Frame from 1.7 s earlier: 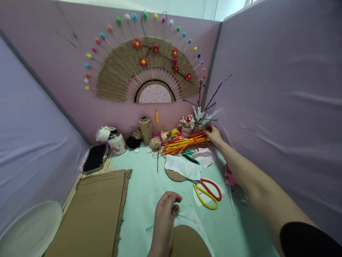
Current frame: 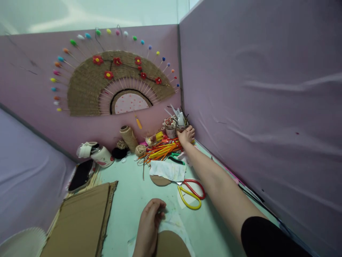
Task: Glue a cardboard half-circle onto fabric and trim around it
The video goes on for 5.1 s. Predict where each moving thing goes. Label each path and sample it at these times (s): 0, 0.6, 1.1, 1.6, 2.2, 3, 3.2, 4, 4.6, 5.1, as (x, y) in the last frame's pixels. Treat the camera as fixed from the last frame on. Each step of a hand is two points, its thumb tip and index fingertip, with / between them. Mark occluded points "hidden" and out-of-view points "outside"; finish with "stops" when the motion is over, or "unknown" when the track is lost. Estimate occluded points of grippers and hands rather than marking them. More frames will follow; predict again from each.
bunch of dark twigs: (185, 120) (170, 122) (170, 122) (170, 122) (170, 122) (170, 122) (170, 122) (185, 114) (186, 110) (186, 109)
left hand: (161, 200)/(163, 206) (158, 200)/(162, 208) (157, 199)/(161, 208) (154, 199)/(159, 208) (153, 198)/(159, 207) (168, 185)/(169, 185) (177, 153)/(177, 143) unknown
right hand: (182, 131)/(187, 128) (185, 110)/(186, 110) (155, 121)/(156, 118) unknown

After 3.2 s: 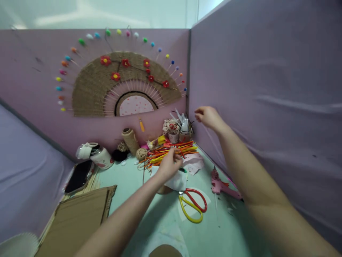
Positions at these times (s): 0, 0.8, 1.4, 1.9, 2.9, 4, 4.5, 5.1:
clear plastic protractor: hidden hidden hidden hidden hidden hidden (175, 130) (164, 236)
bunch of dark twigs: (189, 121) (186, 122) (188, 118) (189, 117) (189, 116) (191, 113) (189, 120) (189, 120)
right hand: (195, 115)/(193, 114) (188, 130)/(190, 128) (187, 127)/(189, 125) (187, 128)/(189, 125) (187, 128)/(187, 120) (187, 127)/(187, 124) unknown

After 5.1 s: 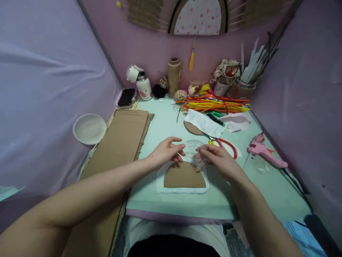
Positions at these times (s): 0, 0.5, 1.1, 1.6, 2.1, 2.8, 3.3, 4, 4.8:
clear plastic protractor: (193, 151) (203, 154) (262, 139) (218, 154) (179, 153) (178, 155) (177, 154) (174, 154) (177, 154)
cardboard half-circle glued on pale fabric: (184, 176) (184, 176) (184, 176) (184, 176) (178, 154) (175, 151) stops
left hand: (188, 144)/(185, 143) (192, 164)/(186, 161) (233, 214)/(219, 207) (178, 161)/(174, 150) (170, 137)/(170, 133) (187, 180)/(193, 168) (167, 162)/(159, 146) (165, 160)/(163, 150) (165, 160)/(165, 152)
right hand: (197, 149)/(195, 152) (209, 146)/(208, 148) (256, 141)/(256, 142) (220, 160)/(216, 162) (185, 150)/(180, 151) (187, 161)/(178, 147) (186, 160)/(179, 143) (183, 159)/(176, 145) (191, 159)/(183, 143)

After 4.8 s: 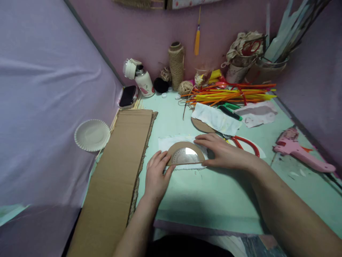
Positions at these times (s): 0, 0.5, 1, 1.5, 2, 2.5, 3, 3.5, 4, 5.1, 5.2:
clear plastic protractor: (185, 156) (185, 156) (186, 156) (186, 156) (184, 156) (184, 154) (183, 152) (184, 156) (185, 154) (171, 138) (171, 138)
clear plastic ruler: hidden hidden hidden hidden hidden hidden hidden (277, 51) (219, 124) (197, 136) (196, 138)
left hand: (172, 164)/(171, 154) (172, 165)/(168, 153) (199, 181)/(203, 168) (198, 179)/(196, 161) (197, 178)/(195, 160) (193, 174)/(195, 159) (191, 172)/(194, 158) (190, 169)/(190, 153) (183, 161)/(181, 142) (174, 141)/(173, 138) (177, 141)/(178, 140)
right hand: (202, 162)/(192, 143) (207, 161)/(194, 144) (199, 161)/(188, 147) (199, 161)/(188, 148) (205, 163)/(190, 145) (261, 83)/(255, 85) (279, 28)/(290, 25) (309, 30)/outside (216, 127)/(220, 120) (213, 130)/(212, 124) (214, 130)/(212, 125)

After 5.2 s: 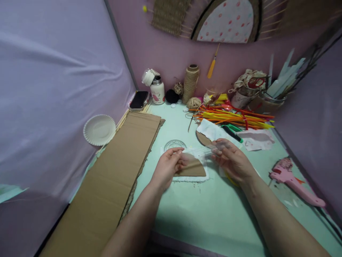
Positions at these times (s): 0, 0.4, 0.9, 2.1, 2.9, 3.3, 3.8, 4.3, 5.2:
clear plastic ruler: (202, 151) (204, 168) (183, 170) (186, 174) (189, 173) stops
left hand: (184, 150)/(183, 150) (210, 167)/(201, 168) (200, 184)/(194, 181) (168, 177)/(168, 170) (169, 176)/(170, 171) stops
right hand: (221, 146)/(218, 141) (216, 151)/(204, 149) (203, 176)/(197, 167) (208, 177)/(205, 173) (208, 178)/(206, 174) (208, 177)/(205, 174) (208, 177)/(205, 177) (209, 177)/(204, 176) (207, 178)/(207, 170)

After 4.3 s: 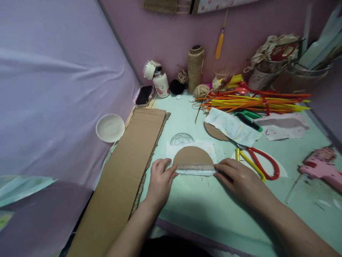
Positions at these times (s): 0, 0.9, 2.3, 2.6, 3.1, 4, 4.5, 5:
left hand: (175, 169)/(177, 165) (174, 170)/(178, 166) (179, 174)/(187, 165) (179, 175)/(186, 165) (184, 178)/(189, 168) (193, 185)/(195, 171) stops
right hand: (216, 171)/(212, 170) (215, 172)/(215, 163) (217, 169)/(216, 170) (216, 169)/(215, 170) (215, 169)/(215, 169) (213, 173)/(214, 169) (213, 173)/(214, 169) (209, 177)/(207, 166)

